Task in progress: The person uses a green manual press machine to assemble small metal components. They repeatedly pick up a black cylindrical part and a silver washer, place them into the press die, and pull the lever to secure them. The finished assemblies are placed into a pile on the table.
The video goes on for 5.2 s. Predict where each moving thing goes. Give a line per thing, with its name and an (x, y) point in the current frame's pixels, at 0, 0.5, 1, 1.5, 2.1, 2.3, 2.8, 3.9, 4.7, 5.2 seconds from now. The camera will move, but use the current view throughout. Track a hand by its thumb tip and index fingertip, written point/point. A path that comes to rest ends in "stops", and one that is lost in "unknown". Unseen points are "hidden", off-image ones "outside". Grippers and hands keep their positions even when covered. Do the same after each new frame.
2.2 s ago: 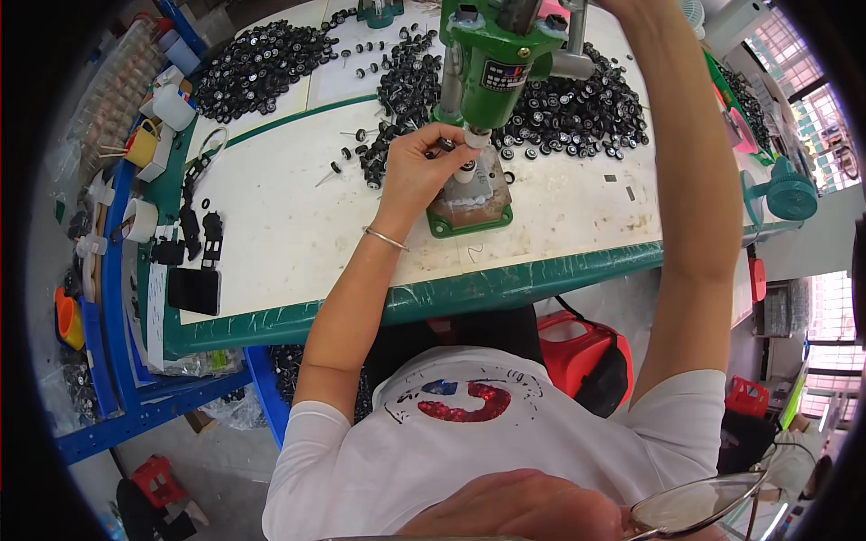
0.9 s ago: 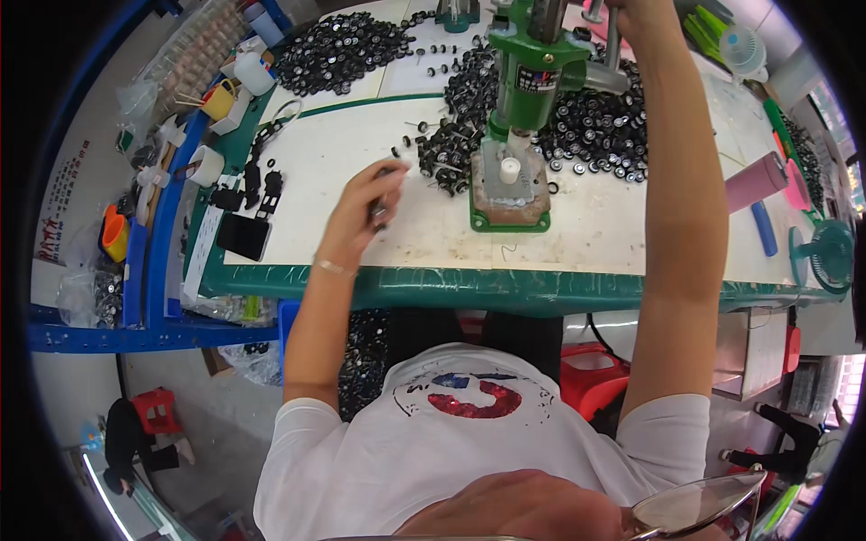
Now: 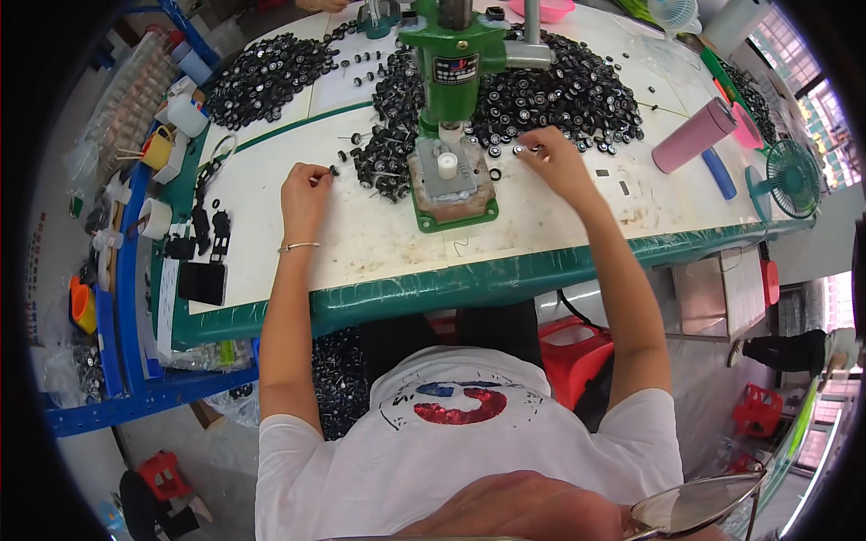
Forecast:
metal press lever: (532, 19) (532, 19) (532, 19) (532, 19) (526, 12) (519, 14) (549, 25) (521, 10) stops
bunch of black toy wheels on axles: (332, 170) (399, 149) (430, 146) (443, 147) (439, 152) (440, 153) (435, 158) (363, 188) (349, 186) (393, 174)
black toy wheel with silver hub: (520, 149) (465, 156) (446, 161) (449, 164) (449, 164) (449, 164) (450, 165) hidden hidden hidden
black toy wheel with silver hub: hidden hidden hidden hidden hidden hidden hidden (493, 151) (463, 152) (448, 160)
left hand: (328, 180)/(324, 169) (397, 158)/(398, 151) (427, 159)/(426, 148) (458, 151)/(455, 145) (458, 152)/(457, 144) (456, 152)/(455, 144) (456, 157)/(452, 147) (381, 197)/(375, 184) (368, 183)/(373, 173) (414, 174)/(420, 172)
right hand: (523, 150)/(522, 139) (472, 162)/(471, 147) (448, 172)/(451, 157) (571, 26)/(549, 26) unknown

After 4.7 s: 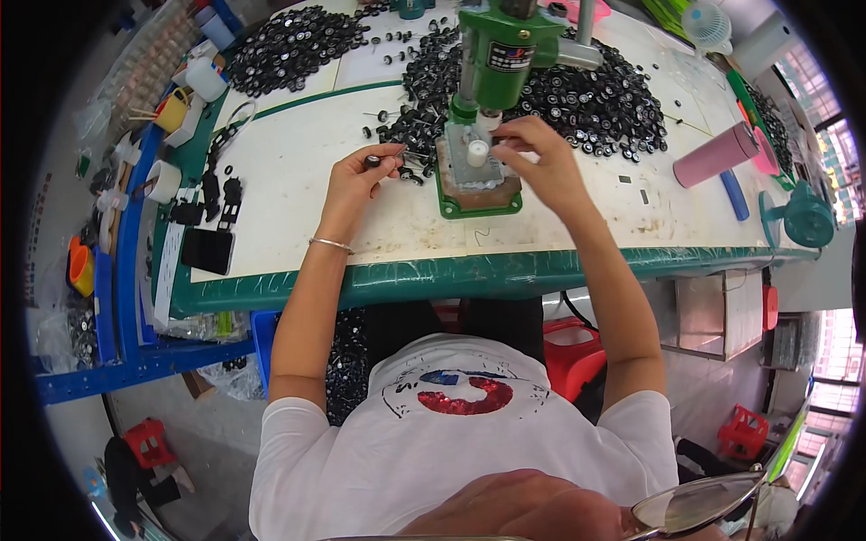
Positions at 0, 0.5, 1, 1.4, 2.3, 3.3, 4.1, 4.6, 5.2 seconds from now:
bunch of black toy wheels on axles: (374, 162) (422, 155) (446, 147) (460, 135) (453, 140) (337, 132) (340, 136) (397, 139) (445, 138)
black toy wheel with silver hub: (495, 141) (481, 147) (480, 150) (480, 150) (480, 150) hidden hidden hidden hidden
left hand: (394, 161)/(399, 152) (444, 158)/(450, 155) (470, 152)/(467, 147) (490, 139)/(487, 131) (486, 143)/(482, 134) (366, 132)/(365, 122) (369, 133)/(366, 129) (432, 140)/(434, 128) (482, 139)/(478, 132)
right hand: (498, 153)/(495, 135) (487, 160)/(491, 134) (515, 147)/(510, 128) (623, 20)/(594, 14) unknown

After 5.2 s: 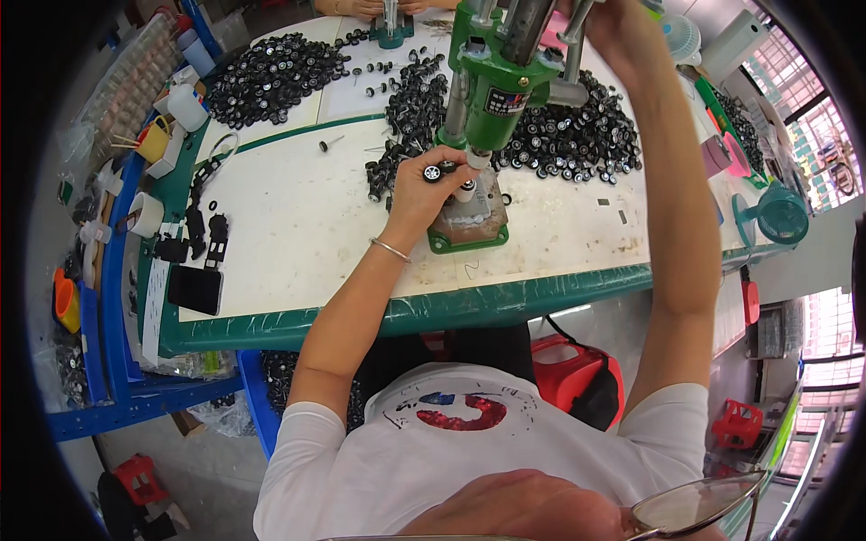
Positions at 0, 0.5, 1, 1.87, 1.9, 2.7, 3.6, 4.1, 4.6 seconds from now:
metal press lever: (575, 43) (590, 68) (609, 92) (578, 51) (586, 48) (586, 48) (586, 48) (589, 47) (593, 67)
bunch of black toy wheels on axles: (437, 172) (441, 171) (437, 176) (364, 151) (354, 147) (368, 126) (442, 168) (452, 166) (445, 171)
black toy wheel with silver hub: hidden hidden hidden hidden hidden (527, 154) (474, 184) stops
left hand: (473, 172)/(470, 165) (479, 173)/(475, 164) (476, 178)/(472, 169) (388, 134)/(392, 125) (371, 130)/(376, 123) (374, 135)/(367, 123) (474, 176)/(468, 166) (487, 175)/(481, 166) (477, 177)/(471, 167)
right hand: outside outside (731, 39)/(703, 80) outside outside (528, 153)/(530, 147) (497, 164)/(496, 145) outside outside

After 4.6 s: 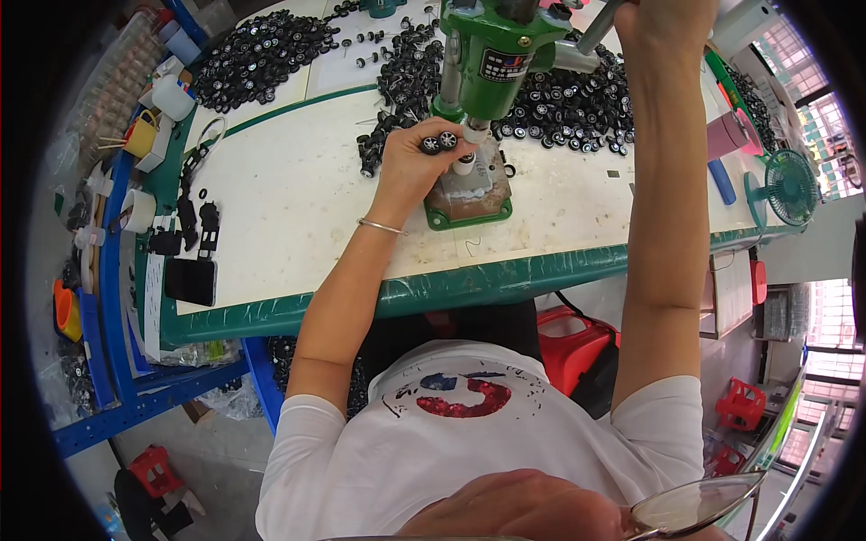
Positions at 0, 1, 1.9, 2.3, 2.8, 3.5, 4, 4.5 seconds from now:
metal press lever: (599, 24) (584, 14) (584, 14) (584, 14) (584, 14) (597, 29) (621, 47) (585, 24)
bunch of black toy wheels on axles: (437, 143) (351, 175) (361, 161) (381, 173) (435, 139) (437, 142) (431, 144) (398, 143)
left hand: (472, 149)/(465, 138) (350, 142)/(361, 147) (398, 152)/(397, 147) (410, 153)/(407, 149) (477, 147)/(468, 139) (478, 147)/(467, 137) (475, 150)/(466, 139) (430, 129)/(420, 127)

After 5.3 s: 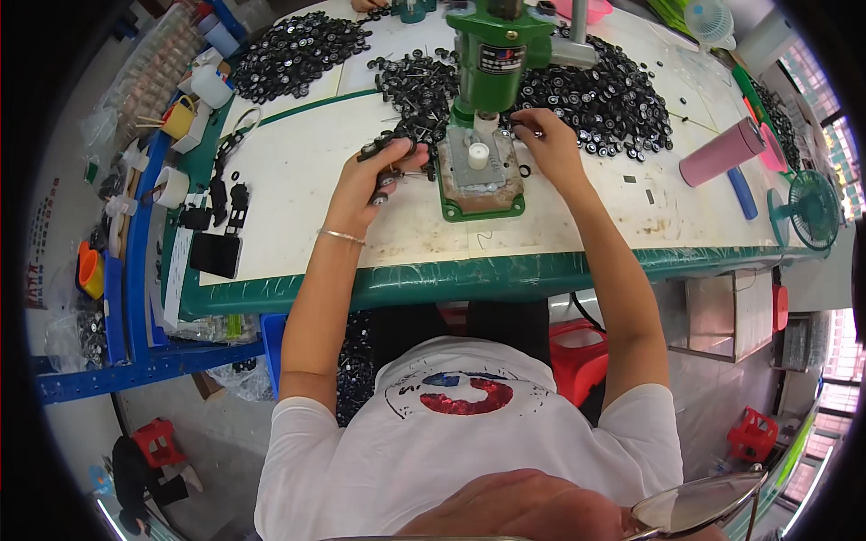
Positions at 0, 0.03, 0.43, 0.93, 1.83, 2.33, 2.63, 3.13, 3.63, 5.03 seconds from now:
metal press lever: (579, 20) (579, 20) (579, 20) (579, 20) (586, 28) (597, 41) (596, 32) (585, 27) (576, 18) (596, 18)
bunch of black toy wheels on axles: (383, 165) (381, 164) (414, 146) (450, 135) (450, 137) (449, 142) (446, 139) (386, 160) (399, 178) (457, 131)
black toy wheel with silver hub: (514, 124) (507, 122) (479, 149) (478, 152) (478, 152) (478, 152) (478, 152) hidden hidden hidden
black toy wheel with silver hub: hidden hidden hidden hidden hidden hidden hidden hidden (516, 130) (480, 152)
left hand: (409, 148)/(411, 148) (407, 145)/(411, 143) (448, 145)/(444, 138) (484, 142)/(478, 131) (482, 147)/(478, 125) (483, 147)/(476, 132) (477, 145)/(472, 128) (412, 176)/(406, 168) (416, 184)/(411, 177) (492, 141)/(484, 129)
right hand: (515, 131)/(509, 119) (513, 129)/(508, 117) (482, 145)/(476, 141) (576, 56)/(561, 51) unknown

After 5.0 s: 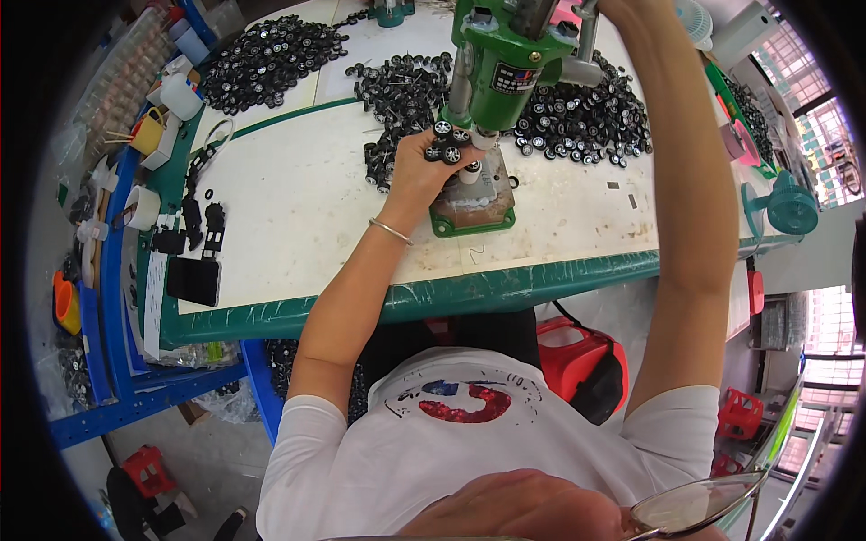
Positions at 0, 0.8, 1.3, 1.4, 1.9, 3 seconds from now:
metal press lever: (587, 30) (595, 49) (591, 39) (582, 28) stops
bunch of black toy wheels on axles: (445, 145) (441, 150) (436, 149) (436, 146) (347, 183) (395, 167)
left hand: (481, 155)/(472, 142) (474, 159)/(463, 145) (470, 161)/(461, 144) (465, 155)/(458, 139) (375, 189)/(368, 189) (434, 174)/(435, 152)
right hand: outside outside outside outside (574, 72)/(565, 74) (466, 151)/(466, 151)

